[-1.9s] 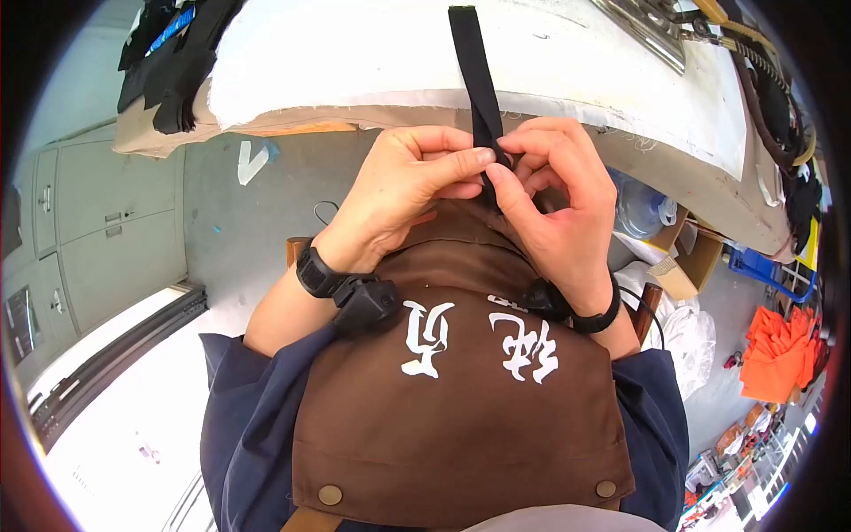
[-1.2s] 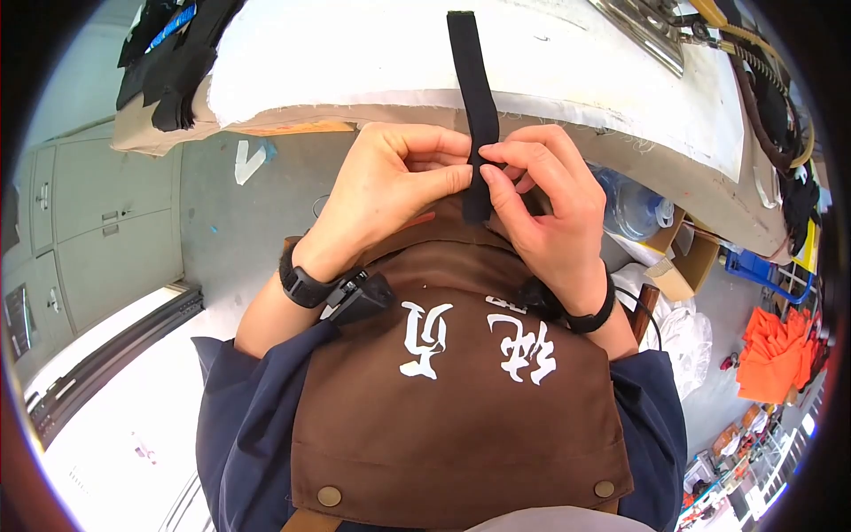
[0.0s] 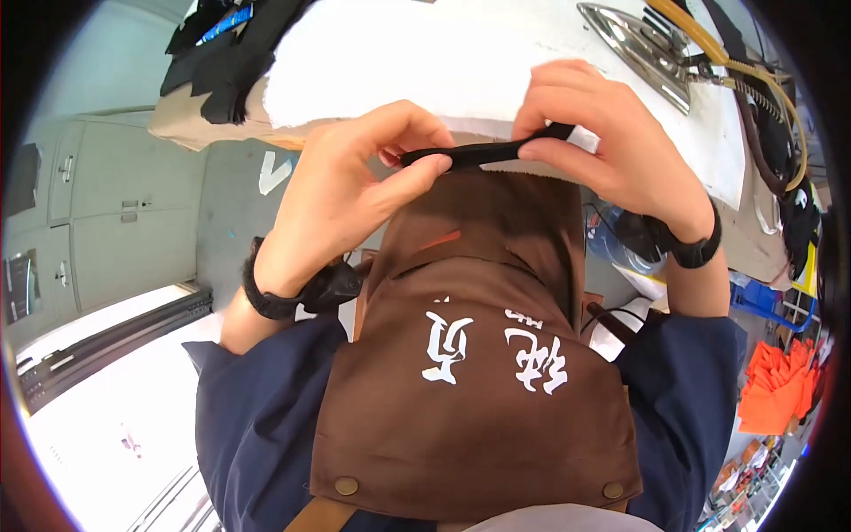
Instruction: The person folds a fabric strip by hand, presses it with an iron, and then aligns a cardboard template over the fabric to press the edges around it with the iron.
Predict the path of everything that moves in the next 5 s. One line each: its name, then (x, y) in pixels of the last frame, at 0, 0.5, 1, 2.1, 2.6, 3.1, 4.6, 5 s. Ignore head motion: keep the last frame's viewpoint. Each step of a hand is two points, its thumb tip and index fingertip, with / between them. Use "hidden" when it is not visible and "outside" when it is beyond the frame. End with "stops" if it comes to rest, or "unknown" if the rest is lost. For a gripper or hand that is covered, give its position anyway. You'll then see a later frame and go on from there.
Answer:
narrow folded black fabric strip: (484, 153) (503, 128) (494, 37) (498, 68) (501, 63) (498, 69) (508, 62) (417, 62)
steel iron with wooden handle: (648, 51) (648, 51) (648, 51) (648, 51) (648, 51) (648, 51) (610, 22) (487, 41)
left hand: (443, 164)/(444, 144) (435, 133)/(435, 117) (417, 34)/(435, 32) (423, 58)/(437, 47) (414, 57)/(444, 47) (404, 70)/(456, 56) (379, 82)/(425, 43) (306, 93)/(321, 64)
right hand: (531, 152)/(538, 136) (556, 132)/(553, 121) (568, 55)/(562, 40) (566, 66)/(556, 58) (566, 70)/(561, 55) (572, 88)/(528, 63) outside (457, 22)/outside

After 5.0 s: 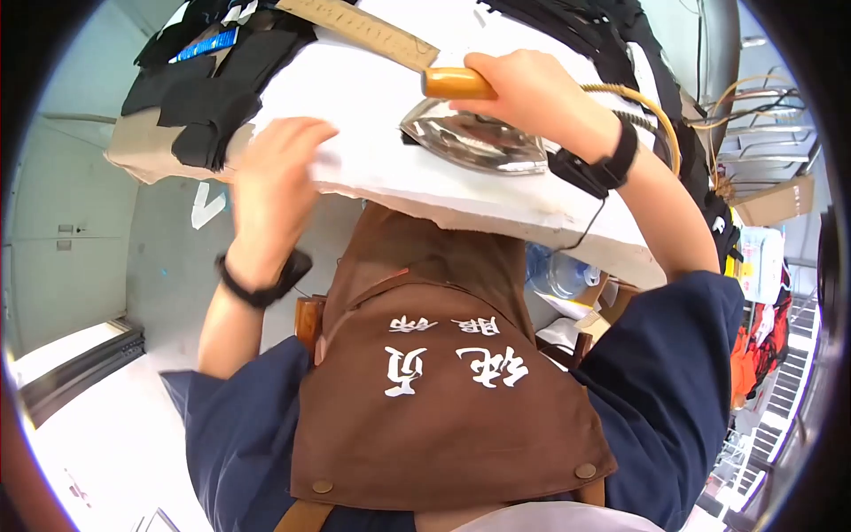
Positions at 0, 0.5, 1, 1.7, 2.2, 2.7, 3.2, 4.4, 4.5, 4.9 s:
narrow folded black fabric strip: (410, 137) (410, 137) (410, 137) (410, 137) (490, 146) (501, 142) (497, 137) hidden hidden hidden
steel iron with wooden handle: (476, 130) (471, 129) (470, 130) (530, 109) (601, 145) stops
brown cardboard template: (362, 28) (362, 28) (362, 28) (362, 28) (362, 28) (362, 28) (362, 28) (346, 45) (337, 49) (422, 112)
left hand: (307, 156)/(325, 128) (70, 395)/(83, 390) (141, 417)/(143, 402) (404, 98)/(399, 89) (428, 144)/(417, 124) (387, 128)/(391, 108) (363, 112)/(376, 99) (354, 59)/(384, 33) (353, 54)/(368, 35) (451, 98)/(453, 76)
right hand: (452, 106)/(472, 78) (461, 118)/(481, 96) (467, 121)/(472, 103) (549, 81)/(549, 44) (595, 129)/(604, 102) (552, 178)/(551, 167) (584, 178)/(567, 161) (566, 184)/(571, 166) (563, 179)/(564, 161) (495, 119)/(488, 110)

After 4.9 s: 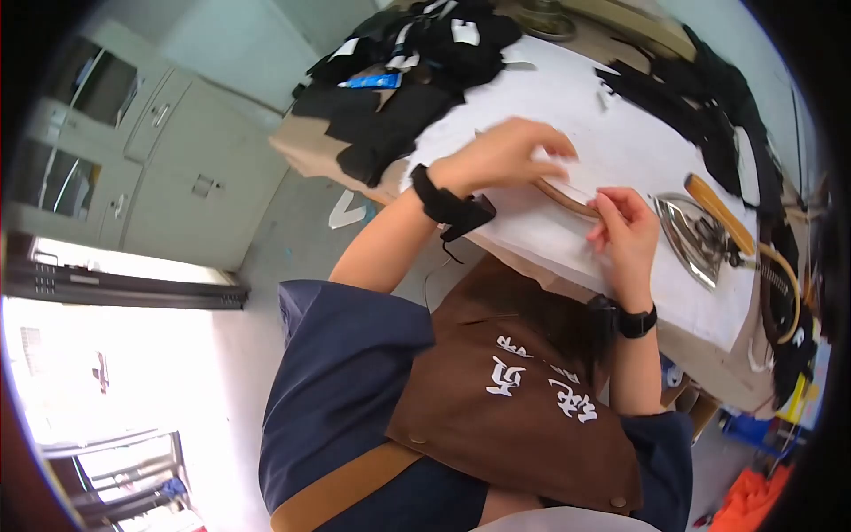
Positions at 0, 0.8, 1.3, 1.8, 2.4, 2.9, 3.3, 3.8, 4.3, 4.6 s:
brown cardboard template: (543, 184) (452, 78) (452, 78) (452, 78) (472, 76) (558, 203) (553, 206) stops
wide black fabric piece: (396, 130) (441, 145) (567, 188) (567, 205) (579, 218) stops
left hand: (563, 175)/(568, 156) (444, 146)/(450, 152) (515, 159)/(514, 151) (489, 176)/(486, 140) (479, 80)/(484, 69) (511, 179)/(524, 166) (505, 173)/(507, 161) (508, 174)/(532, 159) (544, 236)/(567, 212) (554, 247)/(571, 221)
right hand: (599, 199)/(596, 190) (448, 127)/(447, 145) (606, 208)/(607, 204) (605, 224)/(627, 196) (623, 229)/(641, 201) (618, 215)/(619, 213) (615, 219)/(619, 213) (614, 220)/(620, 216) (621, 226)/(624, 227) (613, 216)/(618, 203)

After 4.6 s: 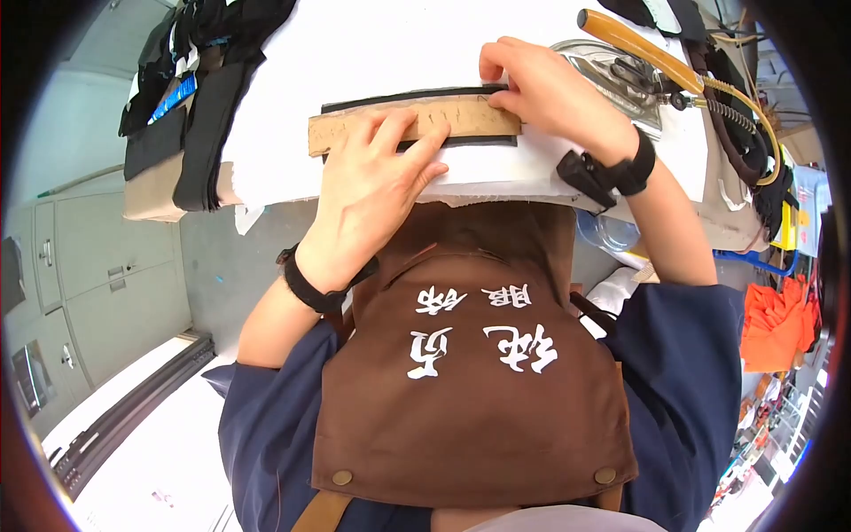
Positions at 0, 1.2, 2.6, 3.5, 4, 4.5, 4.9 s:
steel iron with wooden handle: (618, 77) (618, 77) (607, 83) (516, 87) (511, 92) (511, 92) (467, 29)
wide black fabric piece: (423, 141) (432, 138) (440, 143) (434, 145) (413, 143) stops
left hand: (431, 168)/(437, 128) (423, 133)/(440, 85) (419, 139)/(452, 99) (429, 133)/(422, 105) (333, 140)/(325, 132) (379, 179)/(375, 146) (400, 191)/(383, 143)
right hand: (495, 95)/(495, 77) (484, 106)/(477, 97) (595, 50)/(617, 19) (497, 56)/(517, 34) (484, 73)/(505, 40) (487, 78)/(509, 50) outside

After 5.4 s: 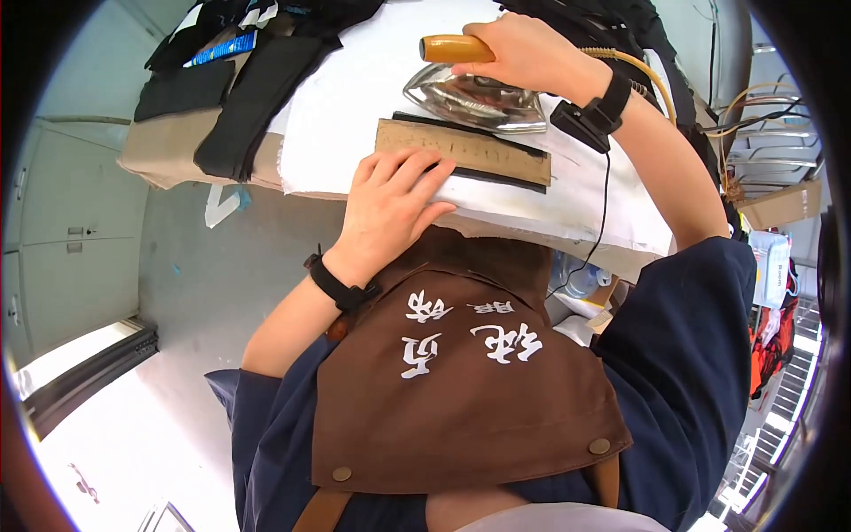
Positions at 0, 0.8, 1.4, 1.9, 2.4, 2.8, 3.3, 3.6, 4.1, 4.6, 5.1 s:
steel iron with wooden handle: (476, 93) (473, 118) (475, 114) (514, 91) (456, 120) (456, 125) (460, 125) (462, 127) (597, 115) stops
brown cardboard template: (465, 150) (463, 153) (460, 156) (457, 150) (460, 158) (464, 163) (464, 163) (464, 163) (472, 150) (471, 149) (488, 115)
wide black fabric piece: (468, 173) (466, 174) (464, 172) (464, 171) (465, 173) (469, 175) (469, 175) (469, 175) (473, 169) (470, 169) (488, 132)
left hand: (445, 206)/(451, 162) (445, 205)/(441, 165) (391, 154)/(396, 132) (387, 150)/(395, 131) (385, 154)/(388, 137) (366, 269)/(372, 248) (357, 421)/(399, 398) (427, 357)/(441, 341) (489, 126)/(490, 113) (511, 160)/(504, 138) (482, 87)/(444, 37)
right hand: (456, 66)/(477, 44) (456, 96)/(473, 72) (464, 87)/(471, 66) (499, 56)/(532, 46) (430, 99)/(455, 70) (439, 106)/(465, 90) (442, 104)/(462, 86) (456, 100)/(457, 57) (593, 93)/(606, 78) (624, 179)/(655, 145) (615, 179)/(635, 156)

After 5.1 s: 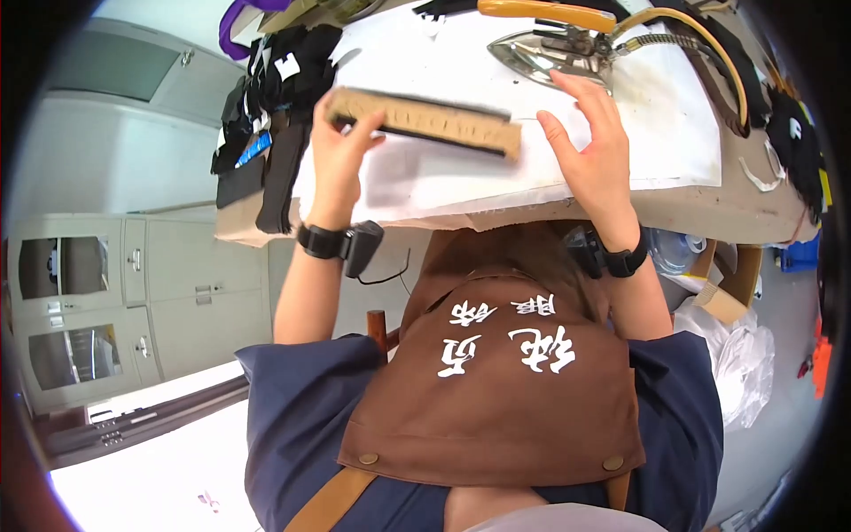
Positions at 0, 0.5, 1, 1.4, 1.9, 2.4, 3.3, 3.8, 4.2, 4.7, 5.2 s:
steel iron with wooden handle: (553, 56) (553, 56) (553, 56) (553, 56) (553, 56) (553, 56) (496, 112) (499, 112) (500, 115) (494, 100) (421, 103)
brown cardboard template: (424, 121) (444, 145) (450, 147) (441, 149) (438, 150) (435, 148) stops
wide black fabric piece: (425, 136) (445, 161) (449, 162) (442, 161) (463, 158) (464, 159) (466, 158) (431, 162) stops
left hand: (379, 111)/(347, 89) (419, 149)/(415, 118) (436, 137)/(448, 120) (440, 151)/(449, 135) (449, 164)/(451, 136) (446, 164)/(453, 132) (448, 161)/(444, 138) (401, 173)/(392, 160) (277, 206)/(273, 203) (410, 201)/(394, 171) (418, 206)/(396, 171)
right hand: (544, 114)/(554, 74) (493, 165)/(494, 129) (485, 129)/(484, 123) (483, 158)/(482, 144) (494, 163)/(484, 141) (505, 105)/(496, 74) (445, 96)/(468, 64) (468, 96)/(487, 68) (466, 107)/(492, 78) (456, 84)/(479, 52) (379, 96)/(396, 64)

